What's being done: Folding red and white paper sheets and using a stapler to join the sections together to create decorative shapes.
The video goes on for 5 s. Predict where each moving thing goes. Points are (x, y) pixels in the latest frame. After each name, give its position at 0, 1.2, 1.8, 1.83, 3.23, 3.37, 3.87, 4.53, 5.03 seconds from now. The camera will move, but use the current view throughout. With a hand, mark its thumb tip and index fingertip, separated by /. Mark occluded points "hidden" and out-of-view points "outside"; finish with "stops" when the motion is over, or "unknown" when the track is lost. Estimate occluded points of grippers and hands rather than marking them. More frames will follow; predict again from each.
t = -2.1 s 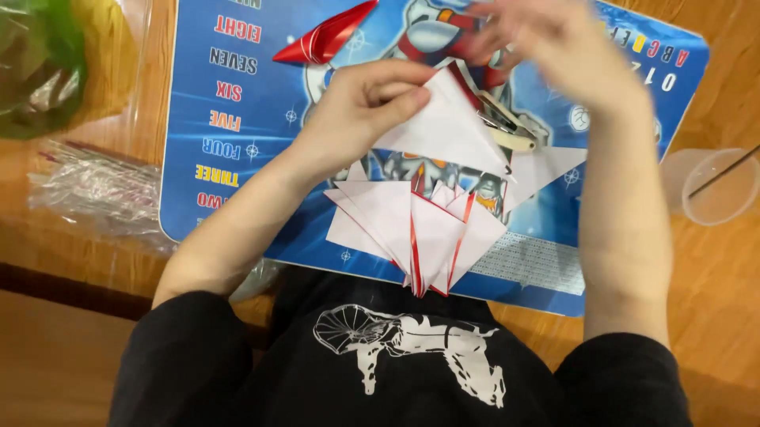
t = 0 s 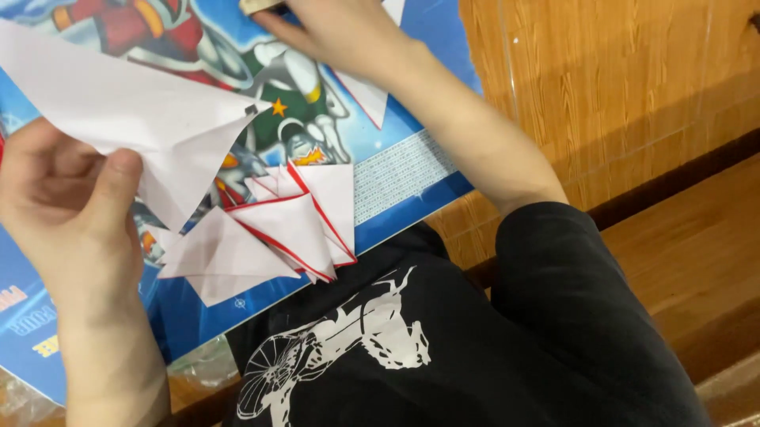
red and white paper sheet: (148, 125) (155, 129) (170, 118) (171, 112) (165, 96) (152, 97) (18, 86) (85, 91) (74, 64)
left hand: (137, 158)/(93, 122) (142, 153)/(108, 118) (149, 142)/(118, 111) (149, 141)/(116, 110) (147, 116)/(126, 79) (136, 115)/(114, 77) outside (56, 104)/(38, 56) (47, 94)/(22, 43)

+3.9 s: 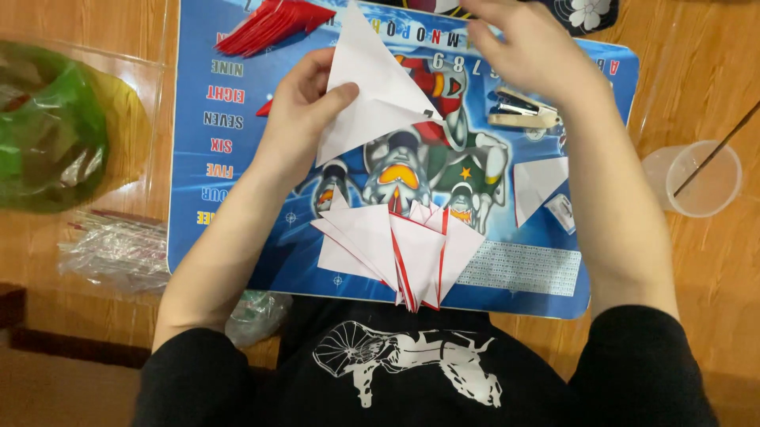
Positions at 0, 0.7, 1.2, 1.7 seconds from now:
red and white paper sheet: (370, 93) (382, 110) (395, 96) (439, 146)
left hand: (354, 94)/(357, 62) (368, 109)/(372, 81) (373, 102)/(376, 74) (406, 139)/(407, 126)
right hand: (469, 27)/outside (494, 13)/(492, 5) (499, 16)/(494, 24) (492, 145)/(497, 137)

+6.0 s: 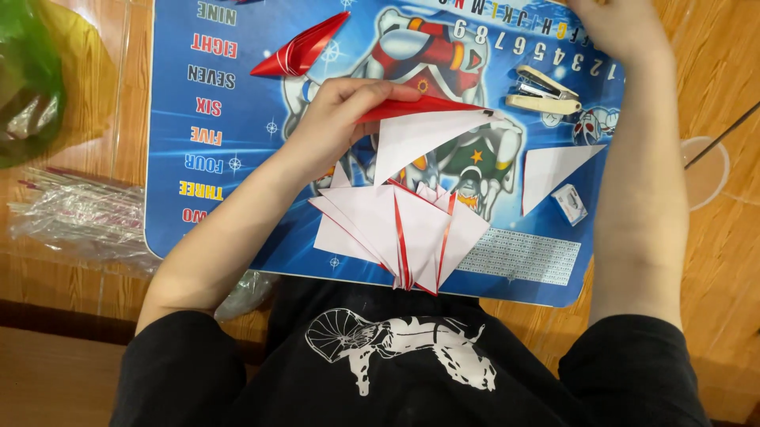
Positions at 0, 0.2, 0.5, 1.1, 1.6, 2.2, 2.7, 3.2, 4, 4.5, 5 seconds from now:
red and white paper sheet: (418, 128) (420, 127) (422, 128) (425, 129) (423, 126) (429, 124) (428, 116) (445, 108) (461, 103) (463, 125) (482, 110)
left hand: (383, 85)/(415, 95) (385, 86)/(416, 93) (386, 82)/(416, 92) (399, 87)/(430, 100) (392, 82)/(420, 93) (393, 81)/(422, 93) (406, 92)/(426, 78) (420, 92)/(431, 58) (436, 107)/(438, 99) (448, 120)/(457, 102) (449, 112)/(446, 107)
right hand: outside outside outside outside outside outside (549, 28)/(535, 32) (534, 92)/(511, 59) (529, 82)/(527, 63) (499, 104)/(497, 78) (492, 100)/(496, 89)

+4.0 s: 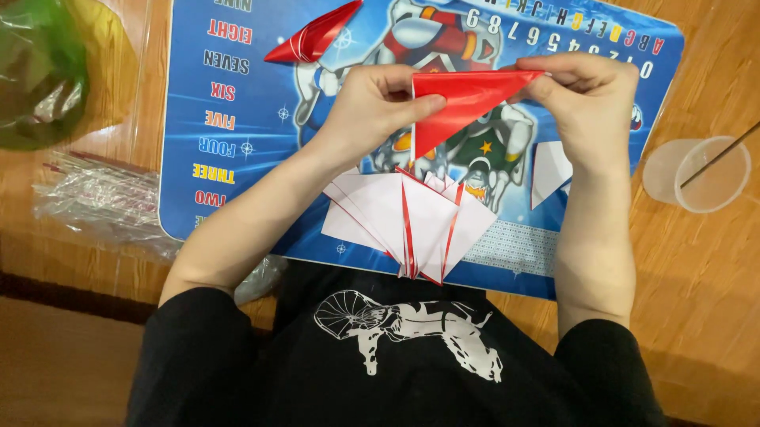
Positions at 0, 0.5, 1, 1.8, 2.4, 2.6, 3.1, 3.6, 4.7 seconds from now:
red and white paper sheet: (463, 101) (463, 122) (483, 108) (507, 91) (500, 87) (500, 87) (482, 118) (449, 65) (429, 99)
left hand: (437, 104)/(440, 96) (449, 117)/(459, 100) (451, 109)/(449, 104) (450, 103)/(452, 97) (446, 91)/(449, 83) (444, 90)/(450, 83) (486, 104)/(488, 55) (429, 15)/(421, 11) (408, 135)/(425, 116)
right hand: (532, 80)/(530, 60) (498, 101)/(497, 75) (494, 98)/(498, 86) (532, 70)/(531, 76) (531, 69)/(533, 68) (529, 69)/(532, 68) (507, 102)/(509, 98) (533, 96)/(530, 99) (458, 155)/(443, 134)

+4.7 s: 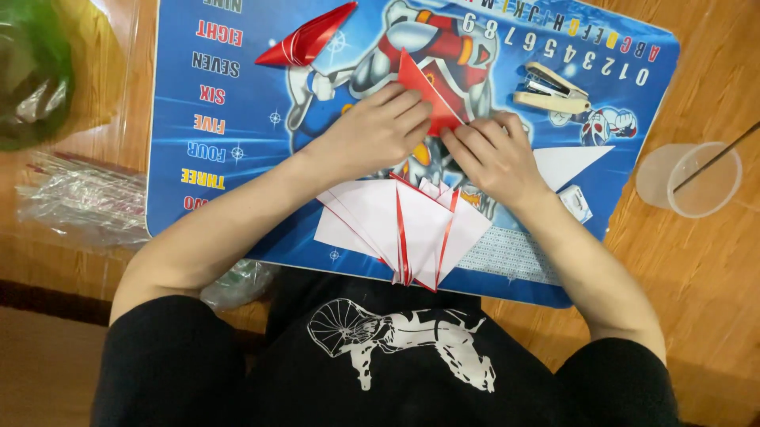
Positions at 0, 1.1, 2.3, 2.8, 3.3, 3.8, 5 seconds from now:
red and white paper sheet: (430, 97) (436, 115) (433, 112) (436, 110) (427, 106) (416, 106) (421, 100)
left hand: (408, 135)/(426, 116) (428, 110)/(426, 101) (416, 108)/(425, 92) (407, 115)/(418, 97) (391, 129)/(424, 104) (383, 135)/(428, 117) (393, 139)/(422, 102)
right hand: (458, 156)/(444, 134) (465, 128)/(467, 117) (471, 145)/(466, 118) (473, 144)/(472, 119) (468, 144)/(472, 119) (462, 144)/(467, 120) (465, 145)/(467, 125)

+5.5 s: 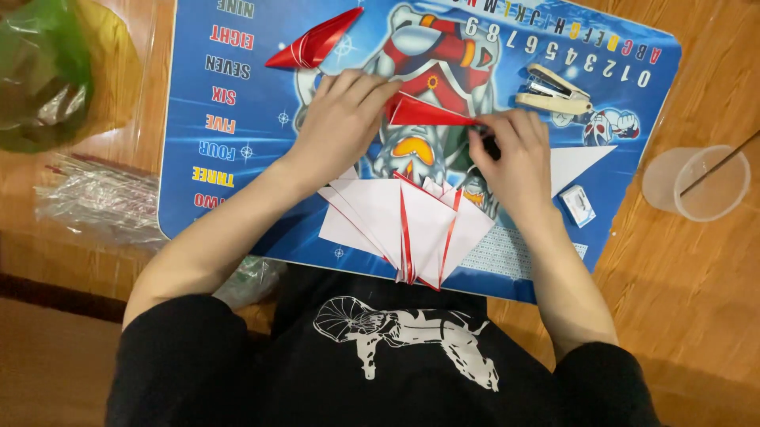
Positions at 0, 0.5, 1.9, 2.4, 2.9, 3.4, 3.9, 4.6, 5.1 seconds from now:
red and white paper sheet: (422, 113) (465, 128) (531, 38) (484, 99) (523, 100) (507, 85) (532, 62) (558, 94) (516, 132)
left hand: (384, 118)/(395, 93) (443, 135)/(454, 100) (473, 58)/(478, 12) (502, 123)/(506, 49) (492, 100)/(502, 88) (489, 75)/(498, 65) (491, 70)/(506, 40) (518, 113)/(547, 76) (504, 99)/(530, 75)
right hand: (473, 135)/(479, 120) (474, 143)/(477, 136) (575, 51)/(597, 30) (522, 86)/(525, 68) (505, 94)/(527, 61) (498, 99)/(570, 59) (506, 96)/(518, 82) (536, 92)/(554, 70) (526, 108)/(557, 58)

